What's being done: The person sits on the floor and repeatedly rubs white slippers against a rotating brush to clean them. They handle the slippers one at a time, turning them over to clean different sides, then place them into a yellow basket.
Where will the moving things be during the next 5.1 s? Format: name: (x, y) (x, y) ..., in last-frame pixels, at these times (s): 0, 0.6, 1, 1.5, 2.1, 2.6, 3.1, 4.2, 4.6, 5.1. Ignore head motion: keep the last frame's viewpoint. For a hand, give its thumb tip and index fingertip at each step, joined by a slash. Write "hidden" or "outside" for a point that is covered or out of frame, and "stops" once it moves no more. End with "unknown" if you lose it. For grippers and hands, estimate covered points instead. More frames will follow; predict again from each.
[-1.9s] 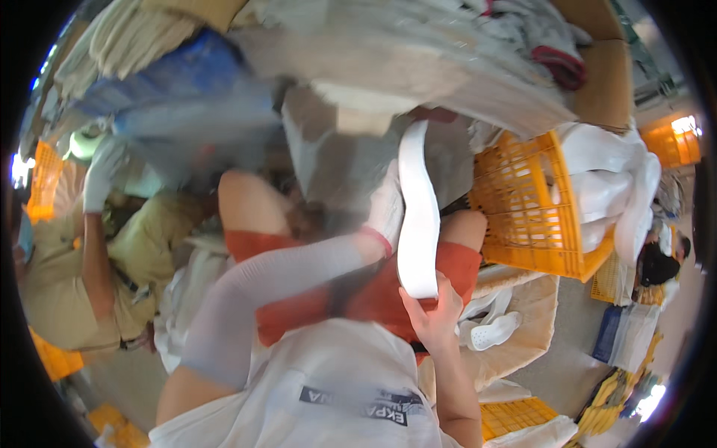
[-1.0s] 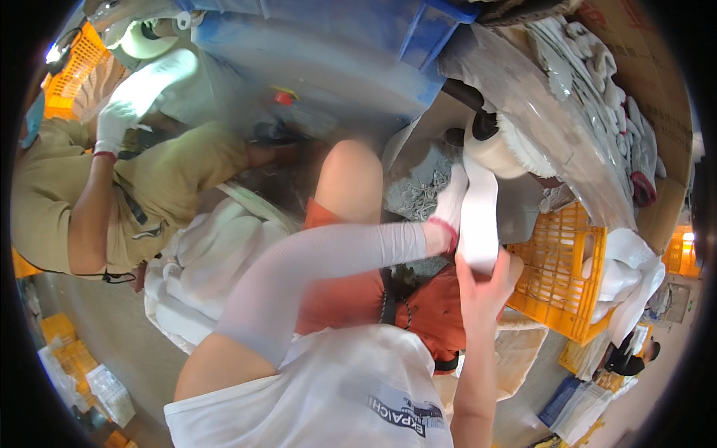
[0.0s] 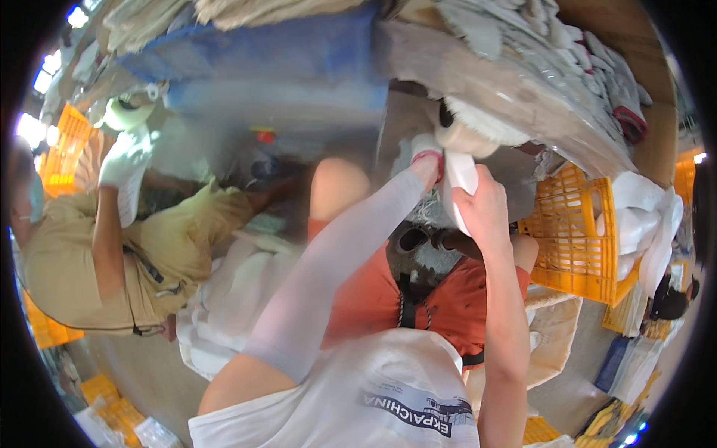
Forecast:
white slipper: (459, 183) (439, 163) (446, 232) (435, 224) (424, 224) (531, 349) stops
white slipper: (661, 246) (661, 246) (661, 246) (661, 246) (661, 246) (660, 257) (504, 189) (501, 199) (498, 186) (478, 170)
left hand: (430, 134)/(449, 145) (423, 136)/(440, 144) (418, 135)/(433, 142) (398, 118)/(420, 113) (425, 145)/(454, 155) (571, 233)/(572, 244) (473, 147)/(490, 152) (481, 150)/(481, 155) (468, 146)/(470, 150) (439, 154)/(437, 142)
right hand: (451, 205)/(465, 184) (446, 175)/(458, 170) (456, 237)/(456, 209) (476, 249)/(466, 221) (476, 295)/(477, 262) (628, 298)/(640, 298) (522, 225)/(553, 206) (494, 238)/(537, 215) (509, 224)/(534, 200) (510, 200)/(513, 175)

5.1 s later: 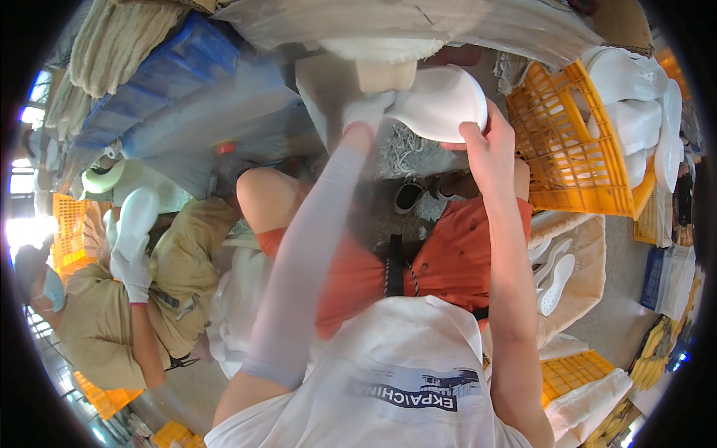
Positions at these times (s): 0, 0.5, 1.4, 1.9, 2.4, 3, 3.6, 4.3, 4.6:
white slipper: (435, 104) (406, 121) (472, 136) (450, 179) (452, 170) (405, 127) (409, 101) (409, 169) (394, 148)
left hand: (392, 102)/(388, 92) (406, 129)/(383, 117) (480, 105)/(465, 102) (425, 124)/(447, 137) (419, 118)/(436, 124) (367, 93)/(407, 97) (376, 93)/(400, 102) (382, 109)/(399, 109) (358, 103)/(377, 102)
right hand: (466, 122)/(463, 95) (449, 91)/(443, 90) (489, 152)/(478, 141) (469, 203)/(449, 199) (475, 216)/(471, 204) (393, 164)/(414, 153) (397, 121)/(417, 104) (411, 224)/(423, 198) (401, 199)/(410, 174)

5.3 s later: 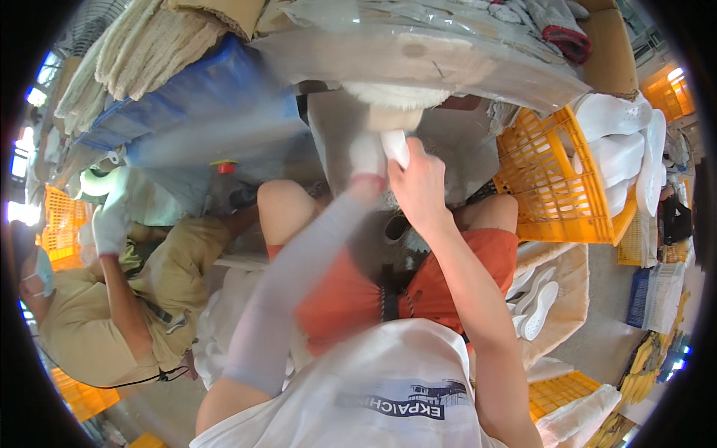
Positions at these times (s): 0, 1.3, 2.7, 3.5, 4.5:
white slipper: (394, 148) (388, 165) (389, 198) (403, 197) (459, 186)
left hand: (380, 133)/(385, 130) (342, 99)/(361, 95) (336, 123)/(351, 118) (364, 139)/(388, 139) (437, 143)/(455, 145)
right hand: (394, 163)/(404, 156) (415, 169)/(404, 160) (397, 215)/(406, 195) (411, 253)/(421, 216) (482, 210)/(468, 196)

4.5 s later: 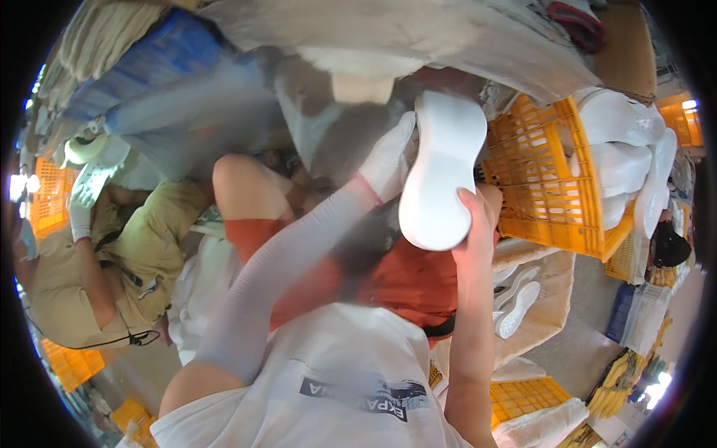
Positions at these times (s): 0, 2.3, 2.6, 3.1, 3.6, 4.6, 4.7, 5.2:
white slipper: (441, 170) (505, 303) stops
white slipper: (655, 183) (433, 118) (394, 118) (421, 163) (444, 147) (410, 117) (407, 117) (371, 161)
left hand: (416, 120)/(438, 124) (404, 104)/(408, 96) (380, 134)/(374, 115) (414, 129)/(414, 120) (408, 125)/(406, 114) (361, 115)/(350, 107) (361, 118)/(348, 107) (364, 156)/(358, 146)
right hand: (460, 199)/(448, 182) (437, 140)/(477, 123) (423, 109)/(436, 106) (423, 146)/(453, 121) (439, 195)/(484, 157) (444, 134)/(440, 110) (444, 132)/(438, 109) (411, 110)/(422, 96)

